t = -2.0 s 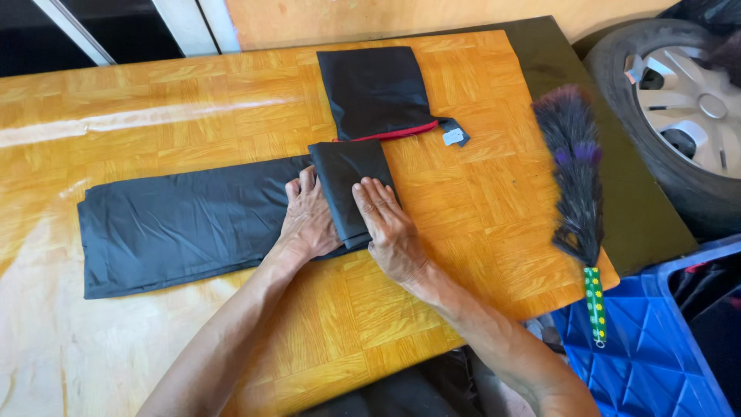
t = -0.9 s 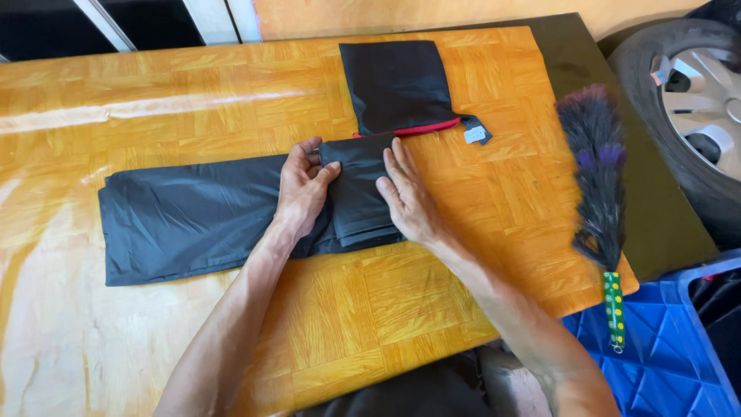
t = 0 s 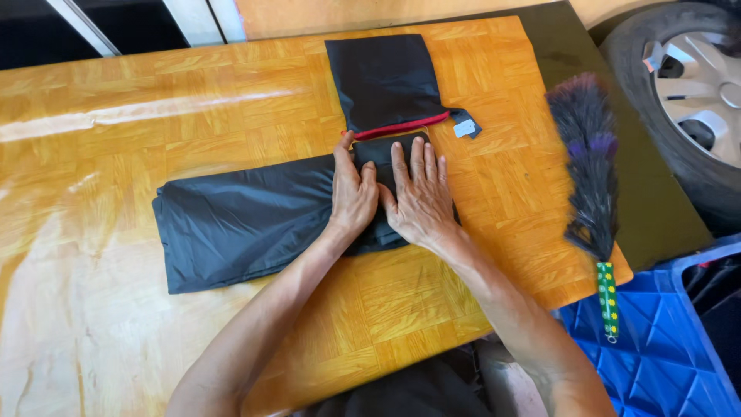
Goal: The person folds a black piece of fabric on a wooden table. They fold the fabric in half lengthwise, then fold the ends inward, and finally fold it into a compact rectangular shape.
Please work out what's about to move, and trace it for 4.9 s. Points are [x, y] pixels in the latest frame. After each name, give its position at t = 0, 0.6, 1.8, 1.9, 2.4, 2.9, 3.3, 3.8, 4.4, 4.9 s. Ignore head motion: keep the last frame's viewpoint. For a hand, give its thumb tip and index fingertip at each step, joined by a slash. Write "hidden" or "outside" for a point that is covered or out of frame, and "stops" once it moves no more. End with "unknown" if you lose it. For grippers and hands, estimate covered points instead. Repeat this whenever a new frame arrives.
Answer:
long black folded fabric: [303, 214] [317, 206] [317, 198] [315, 196] [316, 197] [316, 195] [318, 196] [315, 199] [325, 195] [327, 192]
left hand: [367, 164]/[349, 128] [392, 187]/[384, 154] [389, 195]/[389, 158] [394, 194]/[387, 158] [398, 201]/[389, 155] [403, 208]/[392, 162] [401, 208]/[390, 163] [398, 208]/[383, 157] [409, 200]/[390, 153] [412, 196]/[388, 154]
right hand: [378, 193]/[395, 146] [386, 182]/[405, 132] [431, 124]/[425, 128] [431, 125]/[426, 129] [422, 137]/[433, 135] [425, 141]/[446, 124] [398, 167]/[421, 130] [392, 168]/[412, 132] [402, 166]/[432, 137] [458, 120]/[450, 130]

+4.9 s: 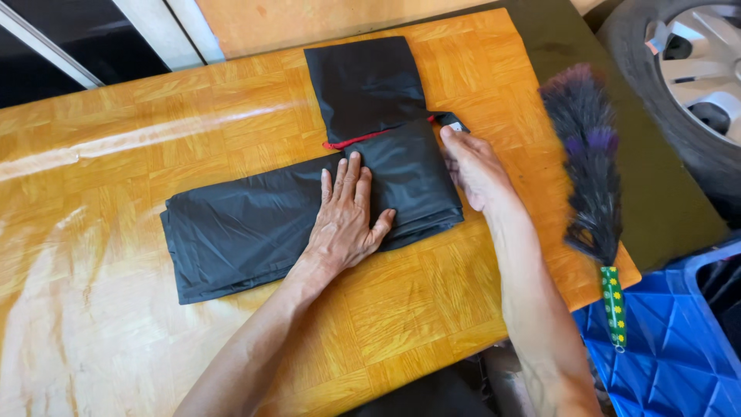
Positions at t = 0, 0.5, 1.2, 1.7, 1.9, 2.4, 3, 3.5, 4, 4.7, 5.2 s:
long black folded fabric: [308, 213] [297, 231] [291, 231] [307, 234] [311, 231] [321, 222] [317, 223] [293, 226] [270, 236] [275, 234] [315, 226]
left hand: [395, 213]/[369, 170] [374, 235]/[361, 177] [368, 218]/[340, 159] [376, 183]/[357, 140] [422, 164]/[424, 126] [433, 209]/[441, 180] [437, 231]/[426, 202] [406, 207]/[403, 189] [364, 182]/[349, 169] [345, 187]/[330, 154] [447, 124]/[441, 116]
right hand: [439, 130]/[433, 140] [408, 142]/[405, 139] [419, 150]/[429, 119] [404, 174]/[419, 138] [431, 205]/[449, 140] [463, 187]/[476, 170] [473, 176]/[472, 168] [428, 213]/[407, 180] [414, 223]/[393, 196] [430, 230]/[410, 192] [483, 194]/[501, 156]

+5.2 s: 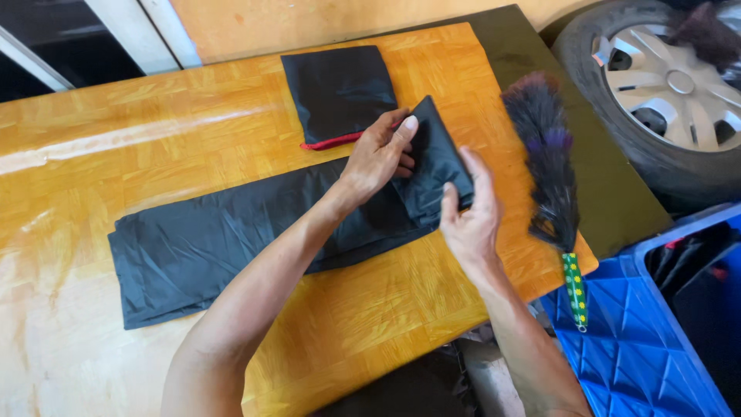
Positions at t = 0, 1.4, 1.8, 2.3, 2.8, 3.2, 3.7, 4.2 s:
long black folded fabric: [292, 218] [324, 213] [315, 217] [317, 216] [311, 219] [305, 219] stops
left hand: [416, 119]/[410, 115] [455, 180]/[464, 148] [458, 187]/[463, 145] [461, 188]/[474, 151] [450, 162]/[455, 131] [431, 176]/[436, 157] [437, 173]/[434, 154] [433, 181]/[431, 152]
right hand: [450, 184]/[464, 148] [484, 174]/[502, 160] [486, 173]/[491, 163] [489, 174]/[493, 163] [481, 204]/[458, 169] [454, 162]/[452, 132] [432, 182]/[443, 149] [459, 172]/[472, 165]

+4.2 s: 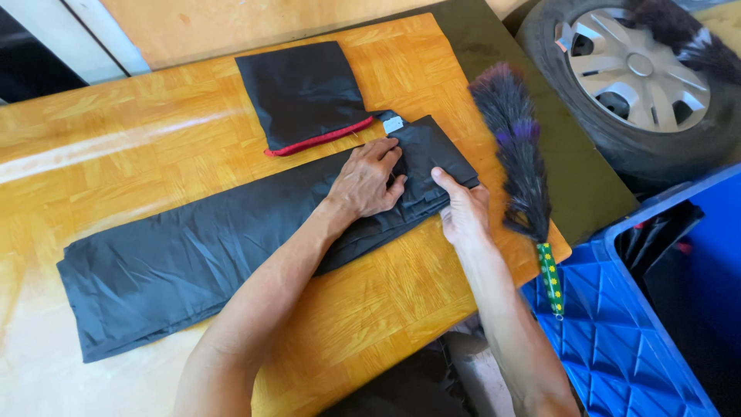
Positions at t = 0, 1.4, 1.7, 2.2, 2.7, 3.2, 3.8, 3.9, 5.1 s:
long black folded fabric: [273, 229] [216, 253] [212, 254] [215, 249] [214, 253] [208, 262] [206, 261] [206, 260] [239, 245]
left hand: [404, 181]/[400, 151] [291, 190]/[277, 159] [282, 189]/[274, 155] [275, 188]/[267, 155] [273, 194]/[265, 159] [291, 195]/[259, 156] [294, 203]/[273, 172] [298, 203]/[274, 170] [312, 208]/[308, 177]
right hand: [429, 170]/[442, 162] [329, 244]/[300, 226] [357, 190]/[367, 154] [358, 247]/[366, 180] [368, 232]/[347, 186] [371, 240]/[337, 196] [296, 215]/[306, 166] [302, 215]/[309, 166] [314, 215]/[330, 152]

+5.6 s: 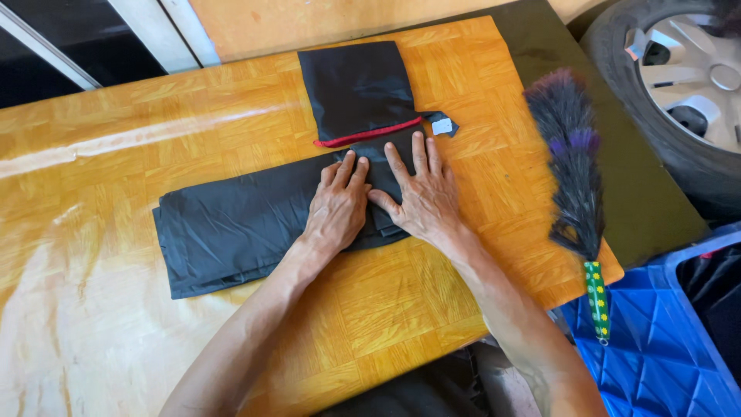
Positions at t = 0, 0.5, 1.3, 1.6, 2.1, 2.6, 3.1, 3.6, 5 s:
long black folded fabric: [299, 211] [299, 223] [277, 223] [286, 219] [277, 221] [282, 220] stops
left hand: [373, 187]/[370, 159] [213, 248]/[139, 232] [242, 247]/[205, 246] [258, 230]/[221, 222] [205, 228]/[163, 234] [133, 220]/[98, 208] [204, 215]/[200, 190] [204, 216]/[203, 189] [365, 180]/[342, 175]
right hand: [369, 196]/[389, 146] [356, 212]/[360, 163] [348, 214]/[312, 184] [342, 216]/[313, 186] [338, 215]/[316, 186] [338, 214]/[315, 186] [337, 215]/[315, 186] [339, 215]/[319, 178] [355, 210]/[363, 140]

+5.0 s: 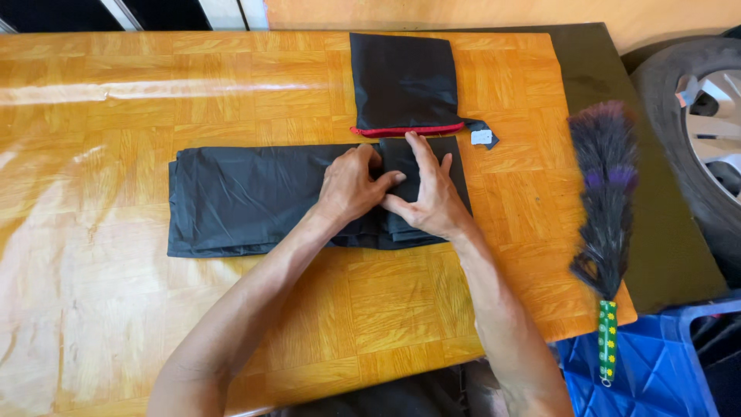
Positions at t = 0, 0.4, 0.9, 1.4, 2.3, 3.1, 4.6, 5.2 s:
long black folded fabric: [313, 197] [315, 194] [310, 194] [310, 200] [306, 196] [308, 198] [303, 198] [332, 201]
left hand: [400, 177]/[376, 167] [395, 182]/[376, 154] [385, 166]/[375, 138] [384, 175]/[368, 142] [375, 178]/[372, 137] [374, 178]/[373, 135] [368, 182]/[369, 139] [399, 178]/[370, 150]
right hand: [385, 205]/[407, 135] [433, 155]/[446, 130] [408, 168]/[427, 132] [396, 175]/[413, 145] [442, 145]/[434, 156] [423, 160]/[430, 163] [433, 147]/[436, 152] [458, 147]/[471, 143]

